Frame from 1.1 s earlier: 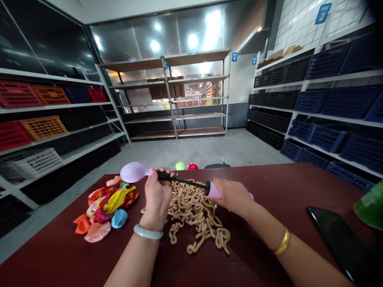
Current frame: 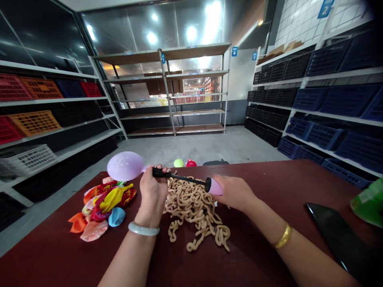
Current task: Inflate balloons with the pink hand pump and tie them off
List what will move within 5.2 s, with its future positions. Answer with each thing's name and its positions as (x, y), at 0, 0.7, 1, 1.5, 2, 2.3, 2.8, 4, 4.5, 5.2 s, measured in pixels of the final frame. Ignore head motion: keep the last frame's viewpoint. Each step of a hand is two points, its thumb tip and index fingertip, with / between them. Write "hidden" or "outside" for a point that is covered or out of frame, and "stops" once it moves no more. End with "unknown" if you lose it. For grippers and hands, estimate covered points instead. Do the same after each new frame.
lavender balloon: (126, 167) (160, 173) (133, 166) (140, 172) (157, 171) (130, 167) (143, 171) (141, 170) (157, 171) (125, 171)
left hand: (157, 165)/(156, 168) (188, 174)/(188, 177) (164, 167)/(163, 171) (171, 170)/(171, 173) (188, 174)/(187, 179) (162, 166)/(161, 170) (172, 169)/(174, 171) (170, 169)/(172, 172) (189, 173)/(190, 178) (163, 169)/(163, 173)

